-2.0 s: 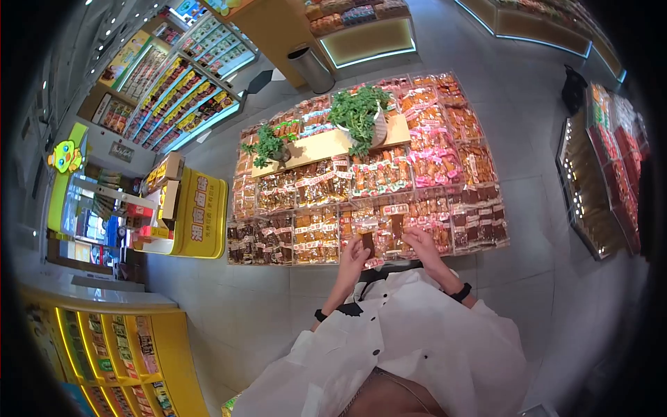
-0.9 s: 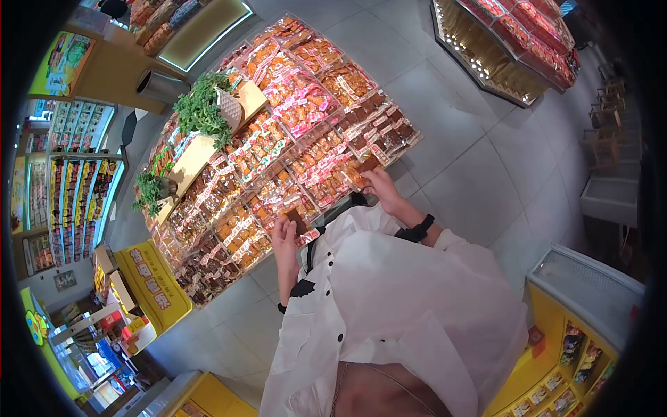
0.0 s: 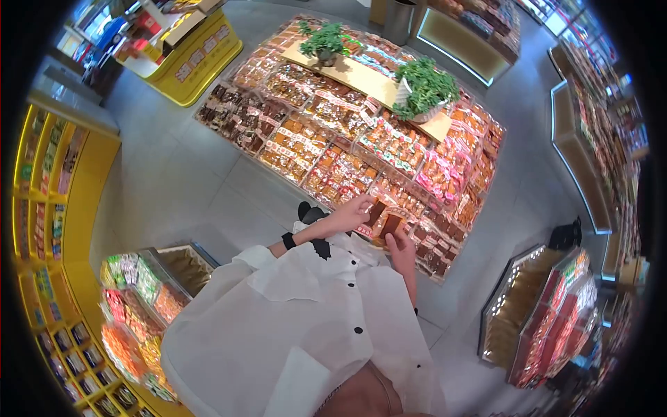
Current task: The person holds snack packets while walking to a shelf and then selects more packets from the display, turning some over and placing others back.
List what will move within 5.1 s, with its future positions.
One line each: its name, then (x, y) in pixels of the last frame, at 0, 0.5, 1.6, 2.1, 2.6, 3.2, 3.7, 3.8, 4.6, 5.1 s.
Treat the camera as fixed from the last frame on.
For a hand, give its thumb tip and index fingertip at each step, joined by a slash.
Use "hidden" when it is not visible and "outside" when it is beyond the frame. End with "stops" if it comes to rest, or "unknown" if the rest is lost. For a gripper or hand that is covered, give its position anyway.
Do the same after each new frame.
brown snack packet with red-white label: (375, 213) (351, 198) (226, 186) (173, 187) hidden hidden hidden hidden hidden hidden
brown snack packet with orange edges: (391, 224) (369, 204) (274, 161) (179, 182) (160, 158) (149, 138) (148, 117) (149, 116) (159, 117) (161, 118)
left hand: (367, 215)/(373, 200) (347, 207)/(352, 189) (222, 188)/(221, 164) (173, 189)/(177, 183) (157, 157)/(158, 159) (145, 137)/(145, 140) (145, 116)/(146, 118) (146, 114)/(146, 117) (156, 115)/(156, 117) (158, 116)/(158, 118)
right hand: (386, 237)/(385, 232) (370, 215)/(369, 219) (261, 170)/(270, 161) (172, 196)/(176, 187) (182, 141)/(183, 144) (230, 125)/(236, 115) (225, 124)/(230, 113) (224, 125)/(230, 116) (235, 135)/(240, 140) (241, 134)/(245, 136)

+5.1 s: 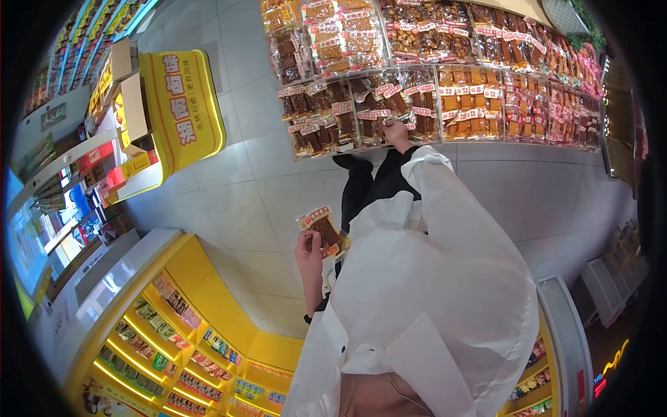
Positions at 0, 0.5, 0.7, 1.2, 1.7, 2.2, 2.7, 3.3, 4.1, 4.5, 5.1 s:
brown snack packet with red-white label: hidden hidden hidden hidden hidden hidden hidden hidden (352, 199) (346, 211) (353, 203)
brown snack packet with orange edges: (324, 230) (327, 224) (328, 218) (341, 210) (338, 214) (338, 212) (339, 211) (346, 196) (395, 127) (392, 122) hidden
left hand: (317, 233)/(318, 233) (321, 226)/(321, 228) (321, 218)/(322, 220) (332, 212)/(332, 212) (330, 216)/(330, 217) (330, 214)/(329, 215) (330, 212)/(330, 213) (337, 198)/(336, 197) (355, 196)/(356, 191) (348, 210)/(351, 206) (355, 202)/(358, 199)
right hand: (382, 126)/(386, 123) (382, 130)/(385, 130) (391, 129)/(397, 127) (383, 132)/(389, 128) (382, 126)/(388, 122) (372, 134)/(383, 129) (375, 125)/(390, 118) (378, 132)/(380, 133) (397, 127)/(401, 123) (398, 120)/(403, 119) (395, 126)/(399, 126)

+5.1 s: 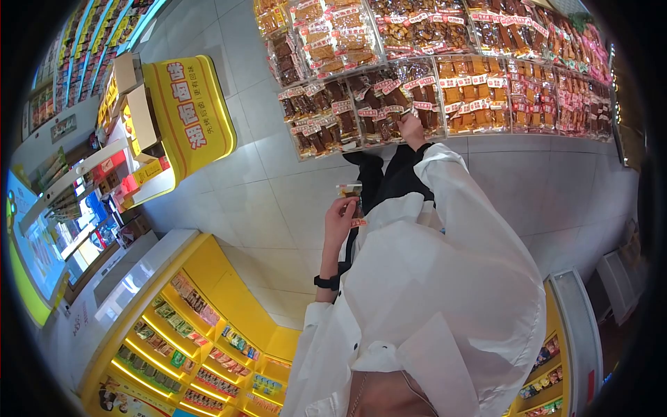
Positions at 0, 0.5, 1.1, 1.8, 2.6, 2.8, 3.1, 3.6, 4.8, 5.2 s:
brown snack packet with red-white label: (352, 204) (349, 197) (342, 213) (312, 232) (273, 196) (286, 185) (285, 180) (281, 170) (405, 125) (400, 115)
dark snack packet with gold edges: (409, 118) (403, 125) (371, 140) (348, 149) (342, 120) stops
left hand: (354, 203)/(357, 199) (348, 202)/(353, 194) (341, 211)/(345, 207) (308, 230)/(313, 229) (275, 204)/(266, 193) (289, 192)/(274, 184) (280, 178)/(266, 160) (265, 180)/(264, 163) (308, 191)/(308, 181) (315, 195)/(317, 189)
right hand: (397, 122)/(401, 121) (406, 123)/(409, 123) (374, 141)/(377, 139) (349, 149)/(353, 147) (332, 138)/(336, 130) (335, 144)/(336, 144) (332, 160)/(330, 160) (296, 173)/(297, 170) (408, 127)/(411, 123) (399, 118)/(409, 107)

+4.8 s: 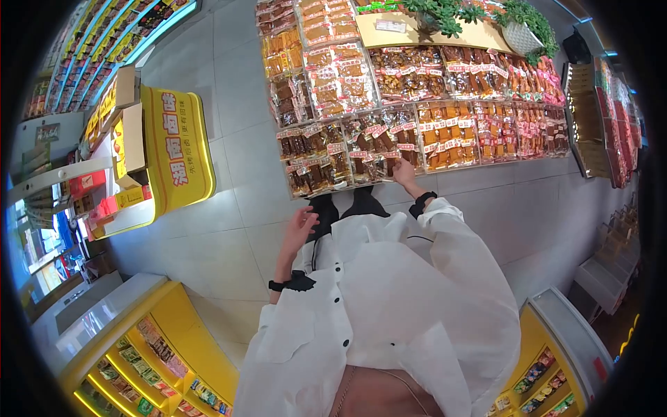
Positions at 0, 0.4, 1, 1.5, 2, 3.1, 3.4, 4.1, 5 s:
bunch of dark brown snack packets: hidden hidden (367, 165) (369, 165) (365, 159) (331, 192) (325, 200) (329, 204) (328, 207)
left hand: (314, 215)/(312, 208) (319, 221)/(319, 217) (325, 214)/(324, 210) (330, 216)/(329, 212) (335, 214)/(334, 210) (336, 194)/(333, 187) (328, 202)/(322, 195) (334, 209)/(329, 201) (333, 212)/(327, 205)
right hand: (393, 166)/(396, 163) (387, 157)/(395, 147) (369, 169)/(377, 166) (372, 164)/(377, 159) (360, 165)/(365, 162) (339, 203)/(340, 195) (371, 169)/(375, 167) (366, 165)/(368, 165) (369, 167)/(369, 166)

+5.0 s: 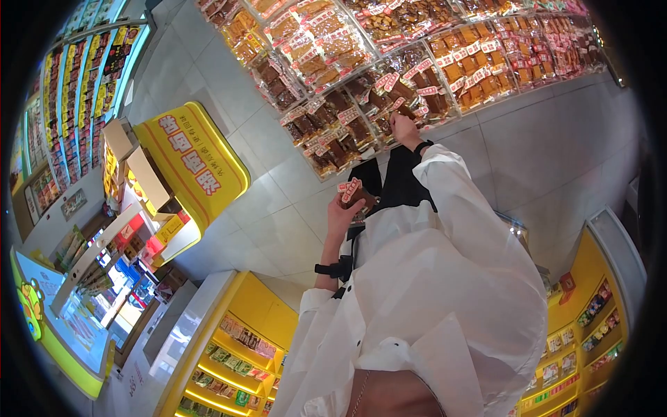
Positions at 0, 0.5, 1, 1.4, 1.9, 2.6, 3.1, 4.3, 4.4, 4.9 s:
right hand: (392, 125)/(393, 123) (389, 125)/(390, 116) (387, 127)/(387, 116) (404, 114)/(412, 107) (404, 117)/(412, 115) (399, 116)/(403, 115) (402, 115)/(409, 117) (405, 114)/(405, 115) stops

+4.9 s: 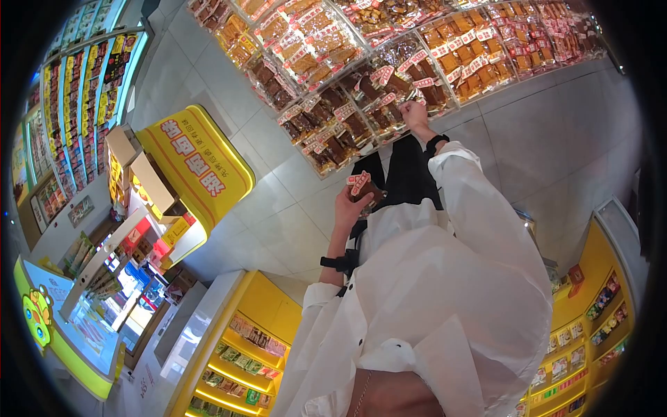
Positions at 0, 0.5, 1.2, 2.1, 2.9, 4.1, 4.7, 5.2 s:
right hand: (401, 108)/(401, 108) (401, 107)/(402, 107) (399, 108)/(400, 109) (405, 110)/(408, 106) (401, 90)/(406, 84) (407, 114)/(415, 99) (426, 104)/(434, 96) (427, 100)/(433, 91)

